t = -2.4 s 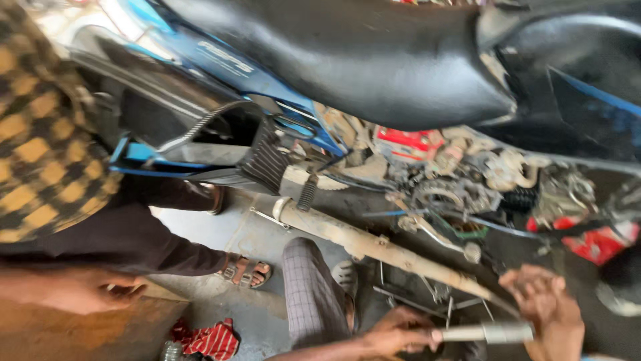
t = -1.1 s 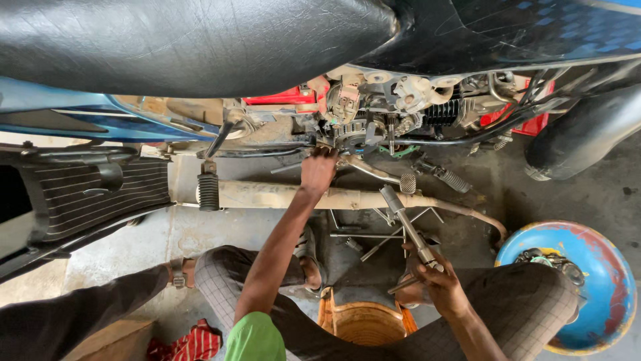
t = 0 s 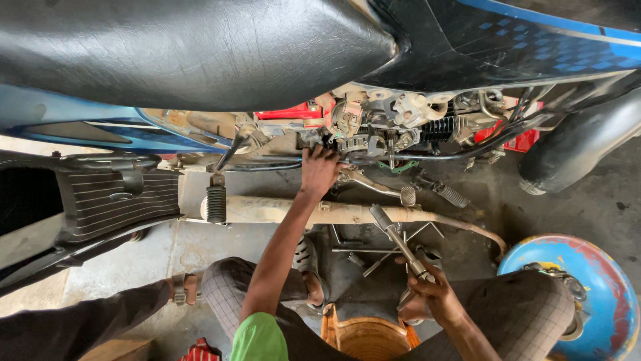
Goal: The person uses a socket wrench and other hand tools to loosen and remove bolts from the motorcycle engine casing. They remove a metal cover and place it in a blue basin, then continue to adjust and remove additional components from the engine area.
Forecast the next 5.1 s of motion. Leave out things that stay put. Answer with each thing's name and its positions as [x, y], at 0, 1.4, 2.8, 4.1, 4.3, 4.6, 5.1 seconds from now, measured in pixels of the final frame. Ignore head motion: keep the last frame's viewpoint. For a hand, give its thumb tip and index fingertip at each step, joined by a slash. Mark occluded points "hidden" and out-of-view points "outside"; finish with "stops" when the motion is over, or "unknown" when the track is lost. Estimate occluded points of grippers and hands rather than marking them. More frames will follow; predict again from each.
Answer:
steel socket wrench with sliding bar: [403, 247] [375, 220] [367, 208] [363, 200] [363, 200] [360, 207] [365, 208]
dark long-handled clutch holder tool: [298, 160] [332, 165] [329, 175] [323, 171] [323, 171] [323, 171] [322, 161]
left hand: [344, 167]/[338, 161] [318, 259]/[311, 240] [284, 182]/[299, 166] [291, 177]/[289, 167] [291, 176]/[288, 169] [292, 175]/[288, 168] [320, 232]/[285, 235]
right hand: [409, 282]/[398, 260] [380, 230]/[369, 222] [376, 220]/[374, 213] [372, 215]/[368, 211] [373, 217]/[370, 212] [366, 217]/[361, 216] [367, 211]/[362, 213]

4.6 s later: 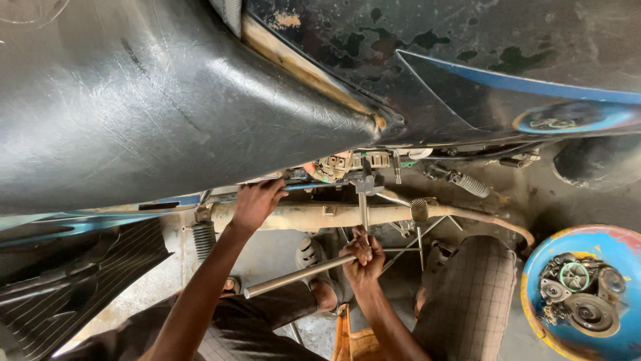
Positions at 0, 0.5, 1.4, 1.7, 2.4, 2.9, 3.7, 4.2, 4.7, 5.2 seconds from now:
steel socket wrench with sliding bar: [365, 231] [369, 243] [363, 237] [349, 238] [335, 253] [384, 248] [358, 224] [370, 226] [384, 277] [383, 289]
dark long-handled clutch holder tool: [320, 185] [314, 194] [314, 194] [314, 194] [314, 194] [314, 194] [314, 194] [305, 196] [312, 249] [321, 269]
left hand: [287, 192]/[281, 183] [318, 280]/[281, 281] [293, 273]/[275, 270] [279, 282]/[262, 273] [364, 235]/[368, 227] [445, 218]/[462, 226] [226, 319]/[262, 310] [339, 177]/[339, 165] [336, 234]/[342, 225] [346, 250]/[345, 249]
right hand: [373, 235]/[368, 233] [374, 226]/[368, 230] [356, 206]/[347, 228] [347, 211]/[338, 237] [328, 227]/[331, 232] [465, 254]/[464, 239] [340, 226]/[350, 211] [375, 214]/[378, 199] [391, 289]/[394, 265] [387, 305]/[386, 280]

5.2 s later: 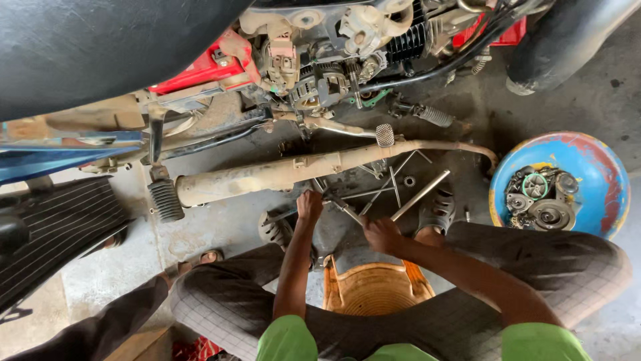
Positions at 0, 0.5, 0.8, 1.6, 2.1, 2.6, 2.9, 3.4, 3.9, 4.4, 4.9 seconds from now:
steel socket wrench with sliding bar: [363, 221] [366, 221] [376, 234] stops
left hand: [323, 195]/[322, 195] [343, 194]/[339, 193] [304, 110]/[326, 102] [297, 98]/[323, 81] [298, 97]/[322, 84] [300, 100]/[324, 84] [300, 98]/[323, 85] [300, 101]/[322, 90] [300, 103]/[315, 96] [303, 97]/[318, 79] [305, 98]/[321, 80]
right hand: [369, 239]/[365, 216] [367, 237]/[356, 210] [338, 149]/[344, 125] [324, 129]/[318, 103] [328, 124]/[329, 92] [328, 124]/[325, 101] [331, 122]/[326, 98] [328, 129]/[320, 103] [330, 122]/[320, 101] [326, 100]/[335, 89] [339, 107]/[354, 105]

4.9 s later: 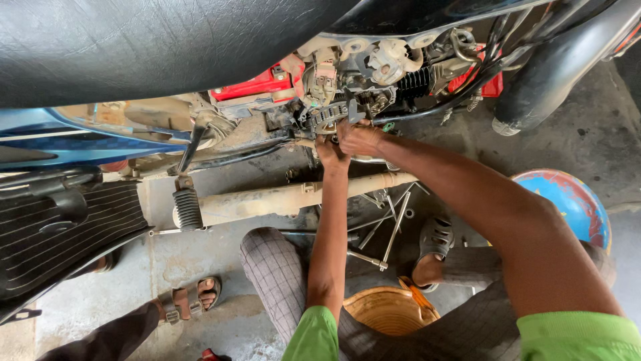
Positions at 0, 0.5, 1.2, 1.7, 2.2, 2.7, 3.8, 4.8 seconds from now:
grey T-shaped metal locking piece: [355, 113] [359, 113] [361, 113] [312, 123] [317, 119] [336, 111] [353, 104] hidden
left hand: [319, 129]/[334, 115] [316, 129]/[342, 117] [329, 135]/[336, 132] [319, 136]/[322, 126] [311, 143]/[308, 146] [331, 131]/[326, 126] [339, 124]/[333, 118] [339, 179]/[341, 173]
right hand: [350, 139]/[364, 136] [346, 127]/[350, 121] [339, 132]/[352, 130] [351, 145]/[352, 134] [333, 143]/[343, 121] [343, 121]/[347, 119] [342, 115]/[350, 121] [426, 197]/[408, 188]

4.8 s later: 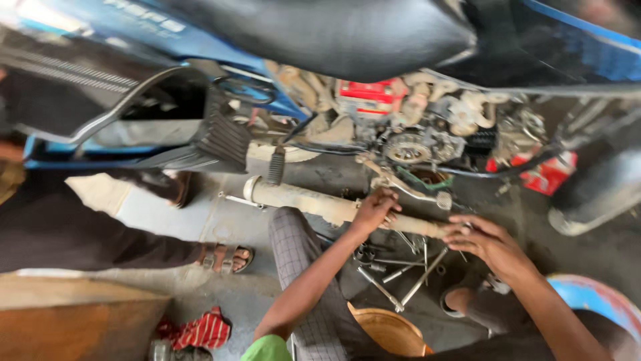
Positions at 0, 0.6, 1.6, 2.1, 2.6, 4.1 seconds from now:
left hand: [394, 198]/[397, 195] [373, 207]/[375, 208] [406, 203]/[400, 201] [402, 182]/[411, 200] [391, 186]/[396, 205] [382, 178]/[396, 180]
right hand: [465, 232]/[452, 221] [436, 204]/[431, 196] [430, 239]/[424, 231] [410, 207]/[405, 194] [416, 212]/[415, 205] [409, 173]/[409, 165]

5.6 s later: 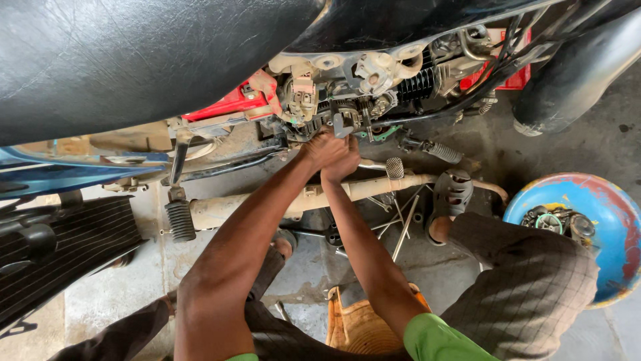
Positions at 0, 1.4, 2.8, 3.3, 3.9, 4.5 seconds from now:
grey T-shaped metal locking piece: [342, 126] hidden hidden [284, 126] hidden hidden
small round metal nut: hidden [272, 239] [274, 214] [252, 214] [262, 228] [257, 233]
left hand: [337, 141]/[328, 142] [295, 232]/[297, 236] [267, 207]/[279, 205] [250, 200]/[255, 206] [267, 224]/[273, 208] [260, 245]/[269, 219]
right hand: [341, 130]/[344, 126] [377, 232]/[380, 228] outside [513, 348]/[514, 342] outside [555, 194]/[558, 194]

